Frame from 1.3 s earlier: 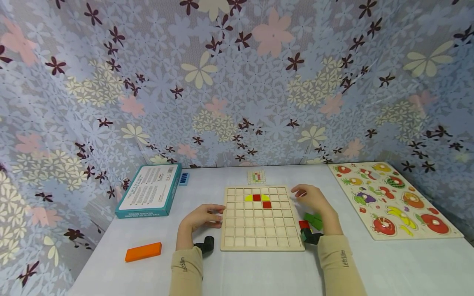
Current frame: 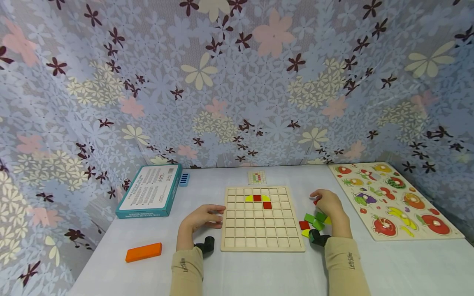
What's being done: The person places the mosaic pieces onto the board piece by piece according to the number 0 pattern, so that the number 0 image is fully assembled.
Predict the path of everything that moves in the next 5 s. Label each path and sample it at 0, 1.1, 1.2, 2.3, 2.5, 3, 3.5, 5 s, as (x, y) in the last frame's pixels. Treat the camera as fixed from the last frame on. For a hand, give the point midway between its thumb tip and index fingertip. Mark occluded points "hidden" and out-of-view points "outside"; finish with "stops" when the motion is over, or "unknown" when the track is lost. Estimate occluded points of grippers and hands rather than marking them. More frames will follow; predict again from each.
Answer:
red square mosaic tile: (315, 201) (314, 196) (314, 196) (294, 200) (292, 200) (287, 201) (279, 204) (268, 212)
right hand: (320, 202) (313, 200) (313, 199) (299, 197) (297, 197) (292, 198) (285, 200) (276, 209)

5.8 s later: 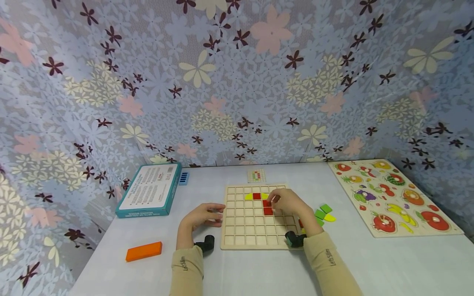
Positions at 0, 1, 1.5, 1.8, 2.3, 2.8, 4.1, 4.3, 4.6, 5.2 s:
red square mosaic tile: (301, 224) (301, 224) (303, 222) (305, 222) (308, 217) (297, 214) (269, 211) (268, 211) (268, 216) (269, 219)
right hand: (276, 204) (299, 213) (306, 223) (308, 223) (308, 220) (299, 213) (274, 210) (274, 209) (276, 212) (276, 216)

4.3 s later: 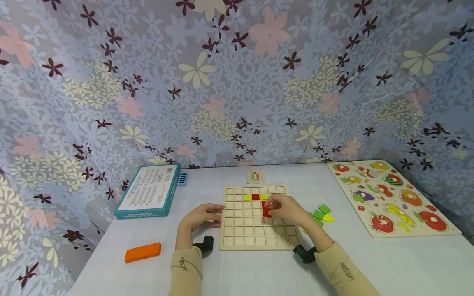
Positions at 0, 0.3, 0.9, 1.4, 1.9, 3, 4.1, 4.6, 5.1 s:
yellow quarter-circle mosaic tile: (304, 230) (304, 230) (304, 230) (304, 230) (304, 230) (304, 230) (309, 231) (305, 227) (297, 218)
right hand: (273, 210) (275, 213) (275, 217) (275, 217) (276, 217) (298, 221) (311, 230) (307, 227) (299, 219)

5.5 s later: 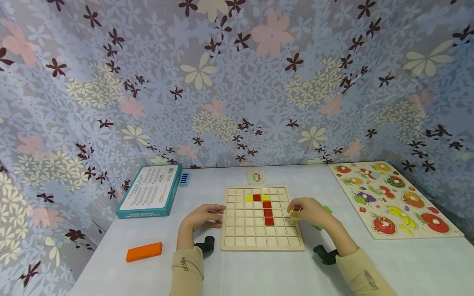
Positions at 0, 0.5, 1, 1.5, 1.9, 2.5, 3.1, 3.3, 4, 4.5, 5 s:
yellow quarter-circle mosaic tile: (294, 216) (287, 212) (284, 212) (277, 218) (271, 228) stops
right hand: (294, 213) (288, 209) (285, 209) (281, 215) (278, 225) (277, 227) (278, 224) (281, 220) (296, 214) (304, 213) (311, 217)

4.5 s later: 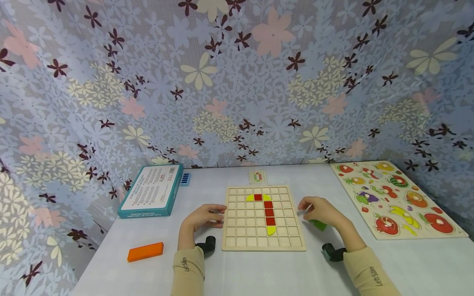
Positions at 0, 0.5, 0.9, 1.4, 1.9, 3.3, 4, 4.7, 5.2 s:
green square mosaic tile: hidden (310, 217) (311, 215) (309, 213) (303, 207) (282, 217) (266, 220) (262, 230) (262, 231)
right hand: (306, 214) (312, 217) (314, 216) (312, 212) (307, 206) (285, 213) (271, 216) (268, 224) (268, 225)

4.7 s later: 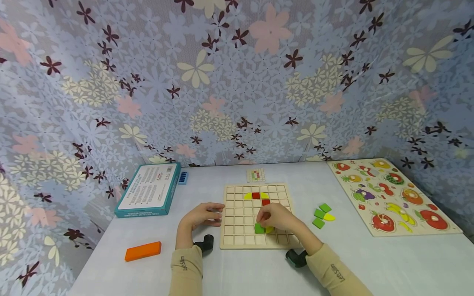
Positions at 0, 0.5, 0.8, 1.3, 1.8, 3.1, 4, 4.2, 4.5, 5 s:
right hand: (266, 222) (266, 223) (266, 224) (266, 220) (278, 214) (315, 211) (331, 218) stops

